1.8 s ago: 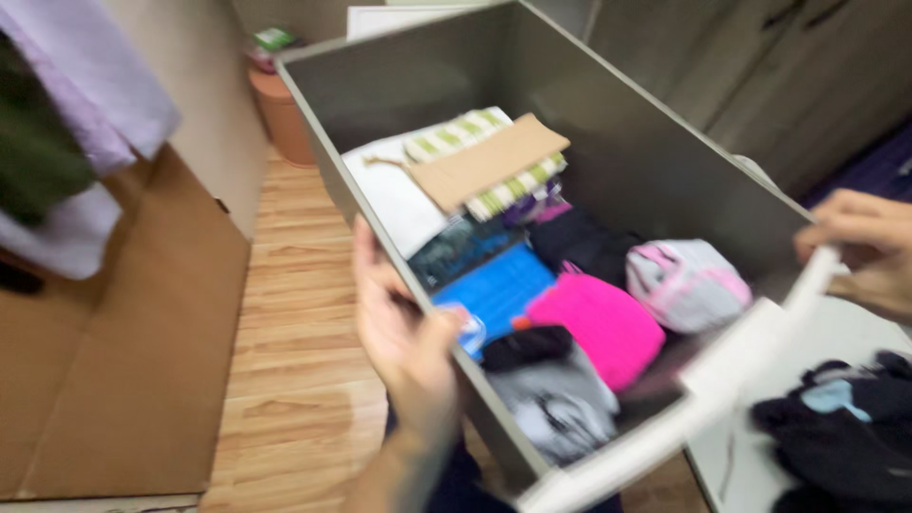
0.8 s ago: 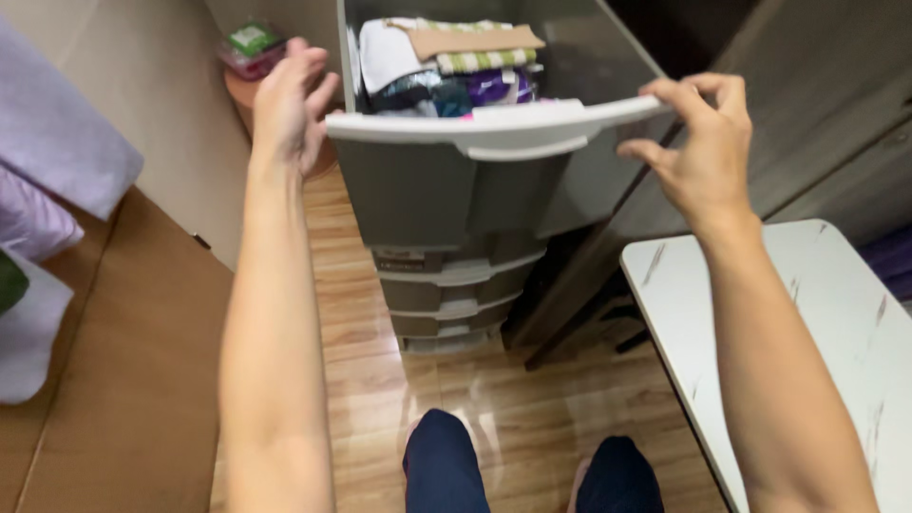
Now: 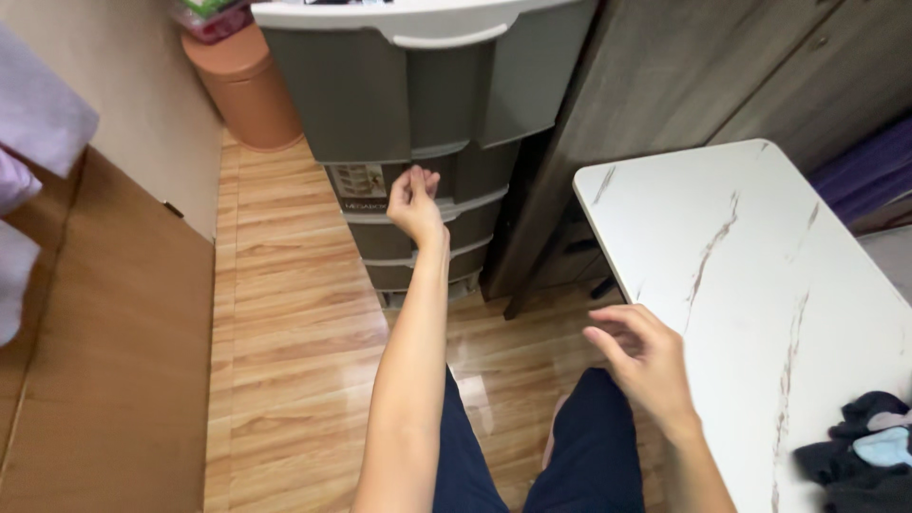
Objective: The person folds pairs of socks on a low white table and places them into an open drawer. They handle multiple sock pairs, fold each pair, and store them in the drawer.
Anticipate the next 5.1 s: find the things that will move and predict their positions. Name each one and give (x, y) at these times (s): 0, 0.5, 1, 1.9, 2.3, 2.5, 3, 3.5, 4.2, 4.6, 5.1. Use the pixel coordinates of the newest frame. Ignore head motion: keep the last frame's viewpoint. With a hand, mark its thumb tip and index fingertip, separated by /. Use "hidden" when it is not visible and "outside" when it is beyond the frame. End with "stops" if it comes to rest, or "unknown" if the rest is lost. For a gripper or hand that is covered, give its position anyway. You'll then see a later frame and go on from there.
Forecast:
pile of assorted socks: (862, 456) (862, 456) (862, 456) (846, 261) (826, 209) (832, 211) (852, 235) stops
gray ankle sock with white lettering: hidden hidden outside (826, 338) (804, 285) (802, 302) (787, 341) (816, 308) outside outside outside
gray ankle sock with white lettering: hidden hidden outside (727, 369) (699, 368) stops
dark charcoal sock: hidden hidden outside (860, 229) (815, 210) stops
left hand: (418, 173)/(422, 172) (504, 298)/(505, 275) outside (842, 289)/(855, 220) (588, 328)/(578, 319) (584, 332)/(577, 325) (609, 316)/(606, 316) (801, 286)/(791, 250) (812, 375)/(830, 360) (895, 405)/(860, 376) (845, 377)/(855, 368)
right hand: (590, 331)/(593, 314) (596, 384)/(605, 361) unknown

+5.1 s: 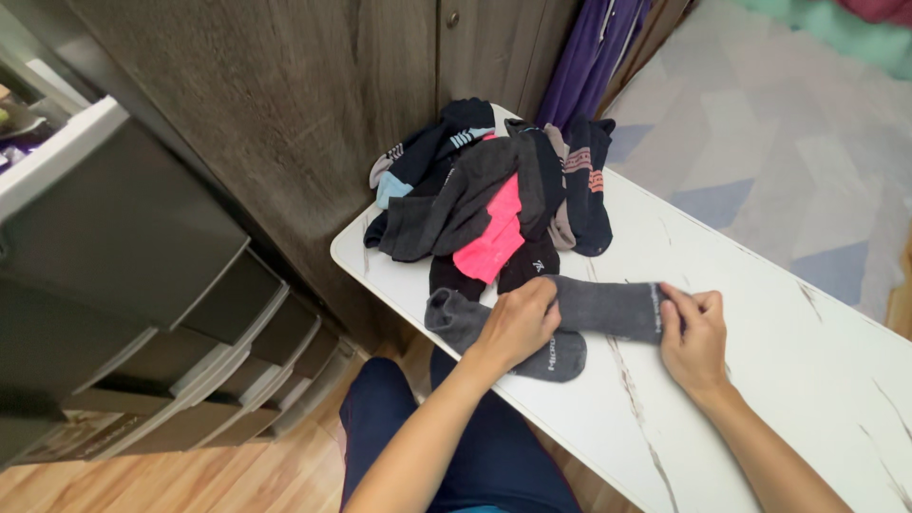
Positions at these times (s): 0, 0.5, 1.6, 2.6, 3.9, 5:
gray ankle sock with white lettering: (606, 308) (583, 296) (571, 288) stops
gray ankle sock with white lettering: (492, 335) (492, 335) (495, 337) (568, 396) (633, 375) (638, 392)
left hand: (559, 301)/(558, 291) (543, 305)/(564, 287) (447, 301)/(434, 274) (532, 341)/(535, 327) (636, 303)/(642, 294) (655, 340)/(664, 297)
right hand: (666, 305)/(664, 285) (585, 315)/(583, 274) (574, 325)/(569, 301) (545, 380)/(538, 319) (673, 309)/(698, 313) (649, 341)/(652, 320)

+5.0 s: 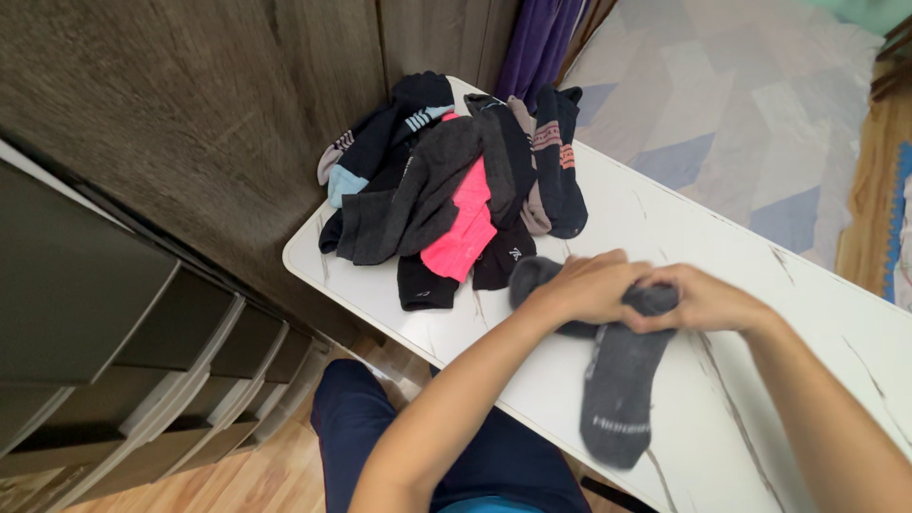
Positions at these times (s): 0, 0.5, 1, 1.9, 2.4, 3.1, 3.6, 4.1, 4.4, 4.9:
gray ankle sock with white lettering: (559, 292) (580, 296) (581, 312) (585, 315) (580, 318) (588, 390) (561, 384) (534, 316) (554, 316) (549, 406)
gray ankle sock with white lettering: (624, 378) (664, 280) (653, 309) (651, 374) (645, 387) (673, 381) (644, 375) (631, 377) (633, 404) (637, 457)
left hand: (639, 325)/(646, 279) (651, 348)/(668, 342) (610, 381)/(631, 361) (613, 393)/(628, 375) (607, 371)/(634, 360) (648, 347)/(663, 321) (633, 343)/(625, 325) (637, 368)/(651, 342) (646, 377)/(642, 373) (609, 487)/(614, 483)
right hand: (633, 325)/(634, 302) (674, 343)/(673, 330) (645, 399)/(649, 373) (661, 391)/(672, 392) (637, 426)/(630, 394) (690, 343)/(684, 330) (663, 350)/(646, 352) (658, 382)/(638, 328) (675, 378)/(635, 307) (540, 349)/(523, 340)

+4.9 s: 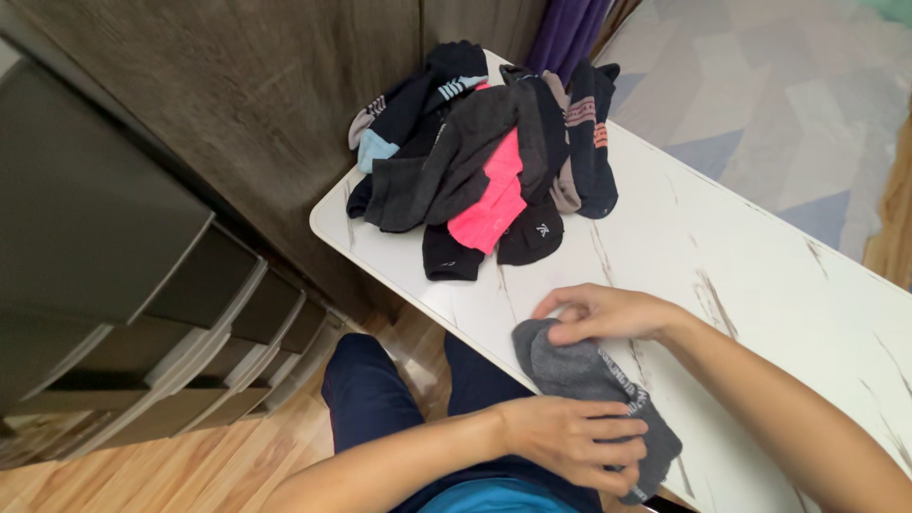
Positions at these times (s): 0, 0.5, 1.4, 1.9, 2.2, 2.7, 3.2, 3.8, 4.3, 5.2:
gray ankle sock with white lettering: (577, 373) (603, 352) (645, 342) (651, 323) (614, 364) (619, 363) (623, 370) (623, 366) (624, 373) (630, 373)
gray ankle sock with white lettering: (648, 442) (612, 405) (620, 401) (615, 393) (616, 375) (619, 374) (623, 376) (623, 369) (624, 377) (630, 379)
left hand: (618, 469)/(624, 464) (574, 394)/(588, 394) (587, 392)/(595, 396) (588, 392)/(590, 397) (579, 372)/(580, 375) (581, 367)/(598, 354) (591, 362)/(603, 346) (604, 381)/(635, 384) (603, 375)/(585, 351) (608, 351)/(583, 337)
right hand: (557, 331)/(540, 322) (659, 369)/(665, 354) (683, 364)/(694, 343) (668, 309)/(672, 298) (624, 432)/(654, 408) (637, 423)/(648, 418) (661, 418)/(651, 378) (624, 405)/(642, 350) (665, 398)/(683, 380) (686, 392)/(692, 398)

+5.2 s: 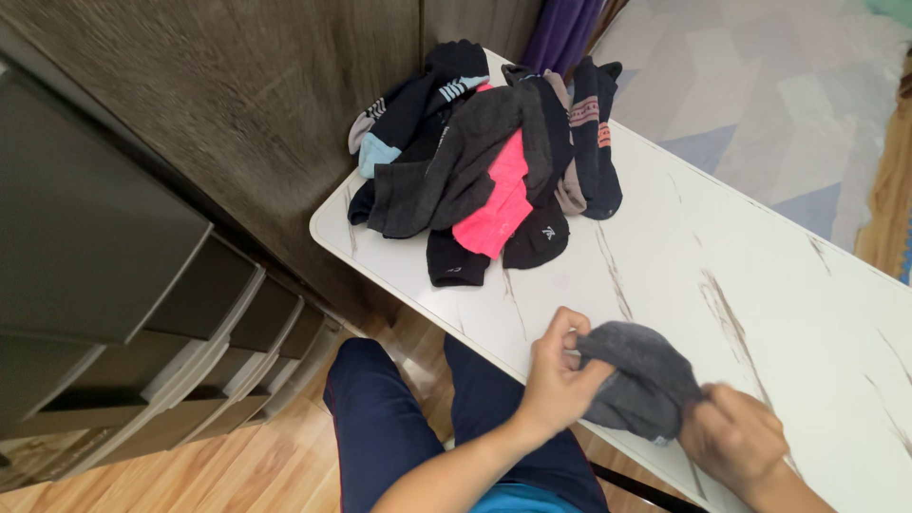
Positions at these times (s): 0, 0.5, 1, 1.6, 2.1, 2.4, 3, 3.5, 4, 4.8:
gray ankle sock with white lettering: (637, 376) (636, 379) (622, 382) (622, 379) (640, 366) (634, 350) (616, 338) (616, 356) (632, 405) (623, 383)
gray ankle sock with white lettering: (637, 382) (636, 383) (622, 385) (622, 383) (640, 368) (634, 354) (616, 343) (616, 359) (632, 408) (623, 386)
left hand: (616, 354)/(590, 340) (620, 376)/(609, 350) (616, 358)/(579, 355) (584, 372)/(573, 373) (570, 372)/(565, 373) (620, 397)/(597, 311) (602, 376)/(583, 295) (612, 381)/(605, 320) (602, 414)/(625, 380) (619, 410)/(600, 338)
right hand: (693, 394)/(700, 401) (669, 386)/(680, 333) (633, 375)/(617, 355) (628, 363)/(623, 349) (641, 367)/(657, 340) (632, 382)/(634, 388) (666, 352)/(666, 343) (666, 318)/(672, 303) (681, 298)/(690, 269) (639, 321)/(632, 342)

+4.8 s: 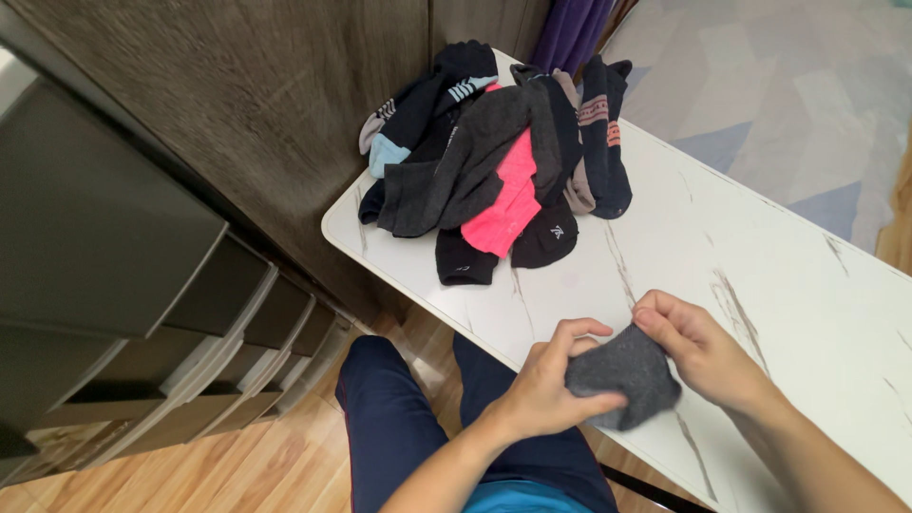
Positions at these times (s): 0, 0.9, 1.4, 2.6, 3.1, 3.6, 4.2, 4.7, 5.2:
gray ankle sock with white lettering: (624, 376) (595, 335) (613, 360) (118, 450) outside (34, 274) outside stops
gray ankle sock with white lettering: (624, 379) (595, 338) (613, 363) (118, 450) outside (34, 274) outside stops
dark charcoal sock: (447, 170) (447, 170) (447, 170) (447, 170) (447, 170) (447, 170) (447, 170) (455, 163) (614, 257)
left hand: (619, 402)/(600, 331) (607, 359)/(564, 307) (600, 390)/(605, 348) (26, 474)/(9, 475) unknown
right hand: (640, 314)/(633, 335) (655, 344)/(644, 345) (676, 320)/(666, 327) (110, 492)/(30, 441) outside (45, 270)/outside (375, 105)/(365, 85) (498, 275)/(491, 238) (639, 227)/(611, 204)

